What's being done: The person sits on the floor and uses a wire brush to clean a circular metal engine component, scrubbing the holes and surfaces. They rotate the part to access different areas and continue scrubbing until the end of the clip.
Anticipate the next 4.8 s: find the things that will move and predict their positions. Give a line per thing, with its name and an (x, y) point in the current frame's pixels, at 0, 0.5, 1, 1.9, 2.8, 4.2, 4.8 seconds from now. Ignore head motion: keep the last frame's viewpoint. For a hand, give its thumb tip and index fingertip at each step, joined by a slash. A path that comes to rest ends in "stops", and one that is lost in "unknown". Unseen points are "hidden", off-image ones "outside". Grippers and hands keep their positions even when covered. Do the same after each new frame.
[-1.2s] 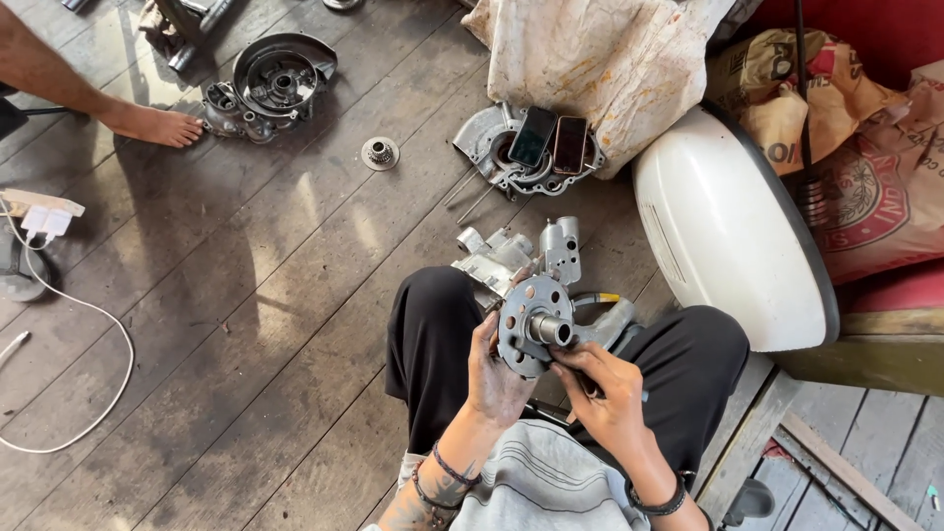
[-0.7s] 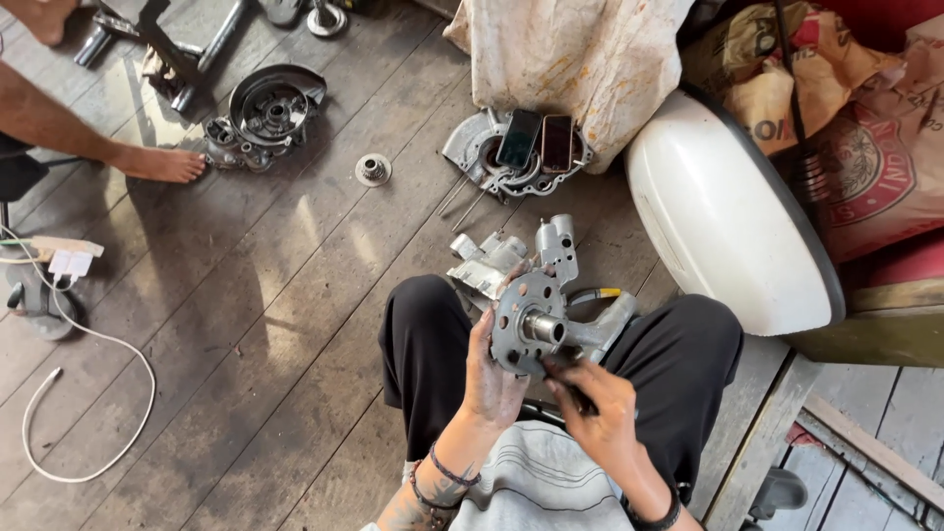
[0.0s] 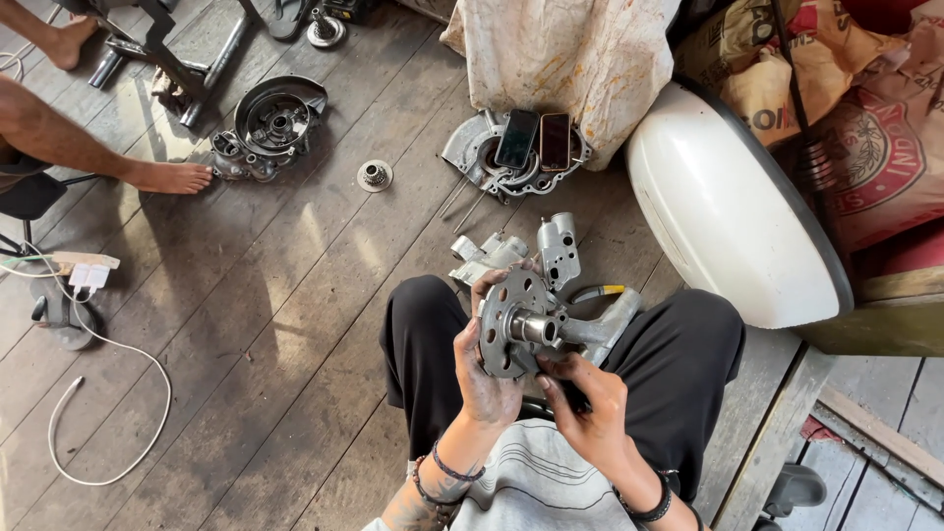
round perforated metal disc with shaft: (518, 324) (511, 332) (494, 330) (514, 336) (528, 345) (536, 320) (540, 320)
small dark wire brush: (565, 383) (545, 392) (546, 389) (586, 355) (598, 356) (622, 339) (606, 340)
left hand: (479, 328)/(506, 273) (482, 341)/(498, 287) (467, 342)/(488, 293) (492, 329)/(514, 287) (496, 368)/(515, 311) (541, 356)/(548, 288) (538, 345)/(548, 294)
right hand: (543, 382)/(548, 375) (525, 388)/(523, 376) (526, 391)/(523, 376) (564, 345)/(568, 351) (580, 350)/(584, 336) (605, 329)/(608, 340) (600, 336)/(597, 335)

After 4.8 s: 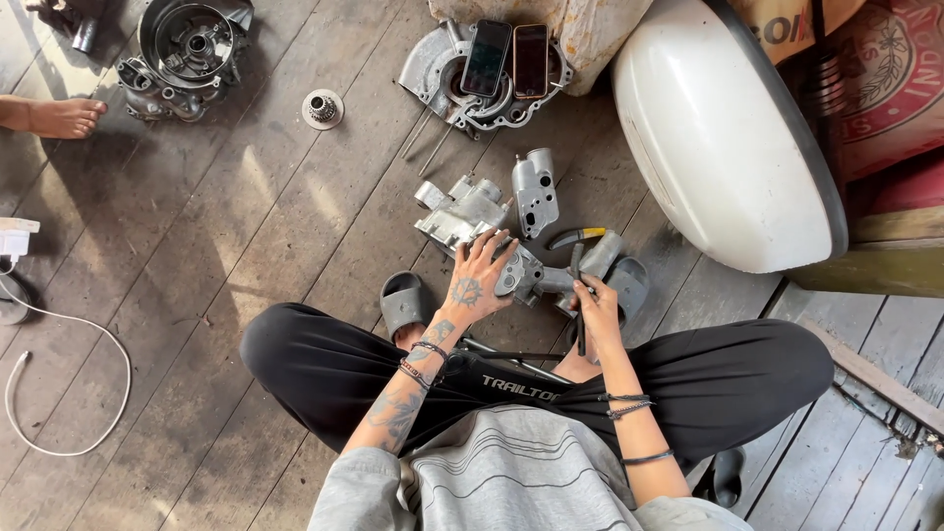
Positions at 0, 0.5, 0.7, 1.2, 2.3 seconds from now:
round perforated metal disc with shaft: (509, 270) (508, 269) (507, 268) (495, 255) hidden
small dark wire brush: (581, 283) (584, 265) (599, 242) hidden hidden
left hand: (507, 296)/(517, 241) (510, 305)/(513, 237) (510, 306)/(510, 234) (512, 284)/(493, 225) (476, 163)/(493, 177)
right hand: (575, 280)/(571, 277) (603, 265)/(601, 252) (602, 238)/(602, 227) (537, 204)/(546, 182) (495, 176)/(476, 140)

